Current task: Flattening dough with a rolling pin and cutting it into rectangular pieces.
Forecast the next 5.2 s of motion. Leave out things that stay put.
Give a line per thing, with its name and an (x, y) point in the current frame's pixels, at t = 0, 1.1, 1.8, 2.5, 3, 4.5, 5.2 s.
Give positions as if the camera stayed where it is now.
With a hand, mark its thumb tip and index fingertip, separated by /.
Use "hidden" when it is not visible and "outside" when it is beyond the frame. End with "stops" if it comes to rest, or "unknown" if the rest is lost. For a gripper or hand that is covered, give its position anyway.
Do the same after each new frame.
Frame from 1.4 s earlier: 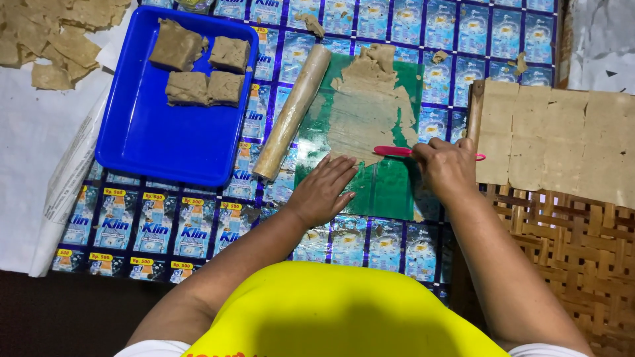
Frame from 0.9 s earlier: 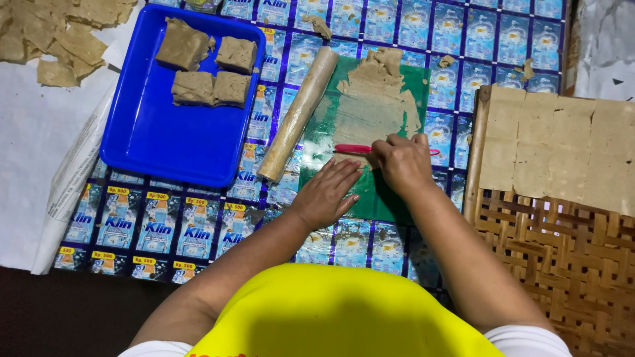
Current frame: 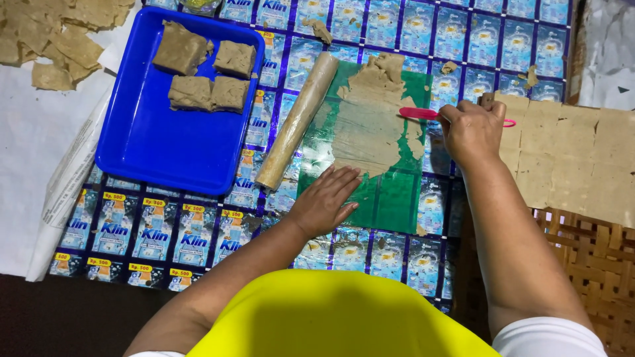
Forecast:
pink plastic spatula: (432, 115) (367, 102) (387, 180) (385, 165) (390, 127) (353, 183) (356, 149)
left hand: (358, 205)/(360, 180) (358, 203)/(361, 177) (359, 203)/(363, 176) (359, 205)/(362, 176) (358, 204)/(362, 177) (334, 183)/(341, 160) (331, 182)/(340, 169)
right hand: (444, 116)/(444, 119) (374, 109)/(379, 108) (385, 190)/(392, 196) (380, 175)/(387, 177) (388, 138)/(395, 141) (346, 198)/(356, 196) (353, 162)/(359, 166)

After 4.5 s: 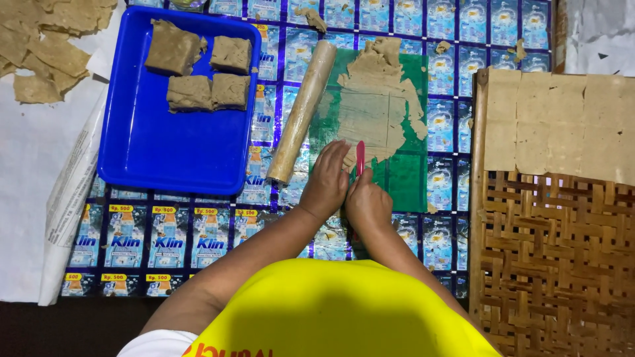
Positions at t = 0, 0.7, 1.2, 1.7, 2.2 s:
pink plastic spatula: (360, 166) (360, 133) (367, 115) (403, 175) (406, 105)
left hand: (344, 167)/(350, 144) (341, 166)/(348, 152) (353, 170)/(349, 150) (353, 169)/(359, 149) (351, 174)/(366, 157)
right hand: (355, 180)/(363, 179) (358, 145)/(364, 149) (366, 126)/(372, 130) (412, 192)/(406, 172) (415, 118)/(403, 103)

